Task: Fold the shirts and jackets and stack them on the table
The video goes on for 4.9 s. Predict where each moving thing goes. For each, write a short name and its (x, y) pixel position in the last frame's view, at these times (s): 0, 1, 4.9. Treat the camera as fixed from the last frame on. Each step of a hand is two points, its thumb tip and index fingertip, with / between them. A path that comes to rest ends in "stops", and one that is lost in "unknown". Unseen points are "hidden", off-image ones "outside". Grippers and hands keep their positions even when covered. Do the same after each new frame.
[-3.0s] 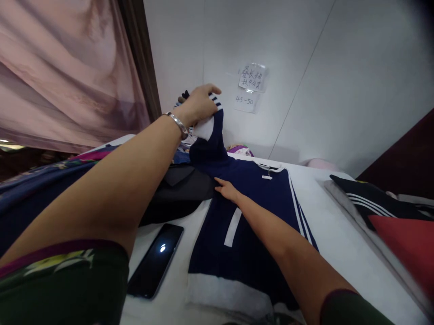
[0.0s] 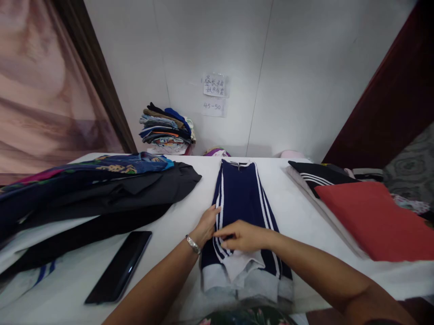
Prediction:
navy shirt with white stripes: (243, 212) (240, 219) (227, 232)
left hand: (224, 209)/(224, 202) (218, 217)/(221, 211) (189, 223)/(197, 216)

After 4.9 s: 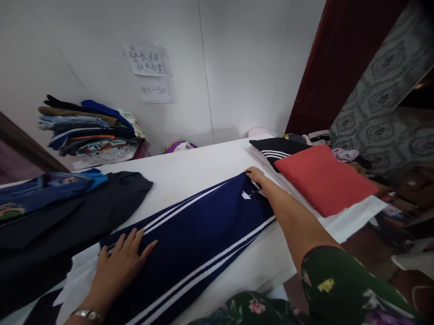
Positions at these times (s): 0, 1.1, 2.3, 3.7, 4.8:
navy shirt with white stripes: (193, 239) (192, 235) (198, 240) (213, 238) (193, 242)
left hand: (139, 250)/(152, 236) (136, 252)/(154, 238) (155, 253)/(159, 239) (120, 241)/(115, 247) (163, 276)/(162, 262)
right hand: (245, 174)/(243, 173) (250, 189)/(246, 190) (281, 203)/(277, 194) (229, 218)/(227, 206) (268, 213)/(261, 206)

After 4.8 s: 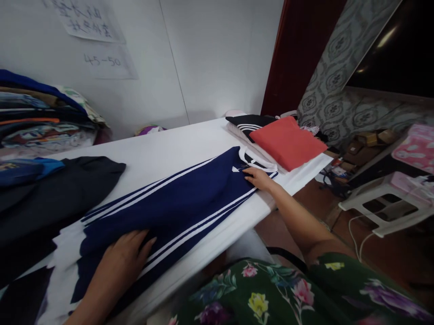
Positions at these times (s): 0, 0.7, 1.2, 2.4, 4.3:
left hand: (151, 240)/(148, 233) (143, 234)/(142, 242) (152, 236)/(146, 236) (142, 233)/(144, 219) (108, 219)/(110, 209)
right hand: (245, 178)/(239, 172) (238, 171)/(235, 170) (228, 175)/(227, 172) (230, 174)/(225, 165) (212, 189)/(204, 185)

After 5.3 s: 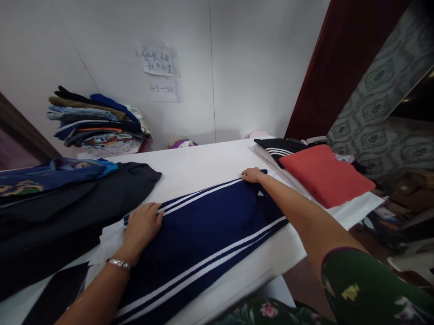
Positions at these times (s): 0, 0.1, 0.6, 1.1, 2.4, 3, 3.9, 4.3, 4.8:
navy shirt with white stripes: (203, 230) (203, 230) (205, 231) (203, 231) (209, 222) (216, 219) (222, 219) (216, 220) (208, 219)
left hand: (162, 210)/(161, 206) (162, 211)/(161, 205) (162, 207)/(158, 213) (160, 208)/(158, 212) (165, 198)/(160, 195) (169, 212)/(166, 206) (137, 227)/(134, 225) (148, 234)/(150, 234) (185, 241)/(186, 224)
right hand: (243, 177)/(241, 176) (246, 179)/(243, 178) (253, 179)/(250, 176) (260, 178)/(257, 178) (266, 173)/(263, 170) (233, 193)/(231, 184) (235, 193)/(234, 184) (237, 198)/(233, 188) (240, 210)/(235, 201)

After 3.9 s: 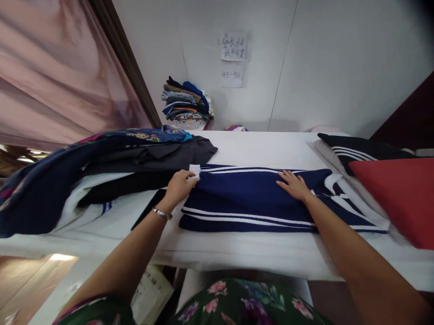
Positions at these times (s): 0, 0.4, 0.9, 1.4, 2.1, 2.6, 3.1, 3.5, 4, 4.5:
navy shirt with white stripes: (258, 199) (253, 197) (246, 193) (245, 191) (243, 192) (246, 194) (245, 194) (245, 194) (250, 194) (250, 194)
left hand: (198, 178)/(196, 176) (204, 186)/(204, 186) (225, 202)/(228, 190) (219, 207)/(227, 206) (225, 204)/(228, 195) (226, 204)/(230, 193) (226, 206)/(229, 192) (227, 205)/(229, 192) (224, 196)/(227, 193) (224, 194)/(227, 191)
right hand: (277, 181)/(277, 174) (278, 186)/(277, 176) (279, 197)/(275, 187) (342, 217)/(336, 207) (377, 219)/(375, 214) (340, 202)/(336, 192) (320, 190)/(318, 185) (315, 192)/(309, 181) (275, 217)/(274, 194) (280, 209)/(271, 190)

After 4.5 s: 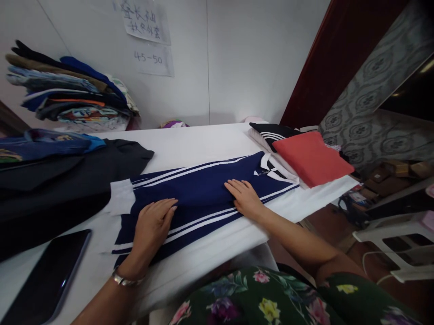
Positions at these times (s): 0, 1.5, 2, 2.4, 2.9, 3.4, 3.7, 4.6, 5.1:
navy shirt with white stripes: (205, 195) (210, 199) (209, 200) (202, 204) (203, 202) (204, 200) (205, 201) (209, 199) (213, 197)
left hand: (174, 206)/(178, 201) (136, 195)/(139, 189) (145, 176)/(140, 183) (148, 175)/(146, 174) (176, 192)/(174, 180) (173, 192)/(174, 181) (174, 192)/(173, 180) (147, 189)/(144, 182) (126, 217)/(110, 208)
right hand: (235, 199)/(224, 184) (213, 198)/(210, 187) unknown

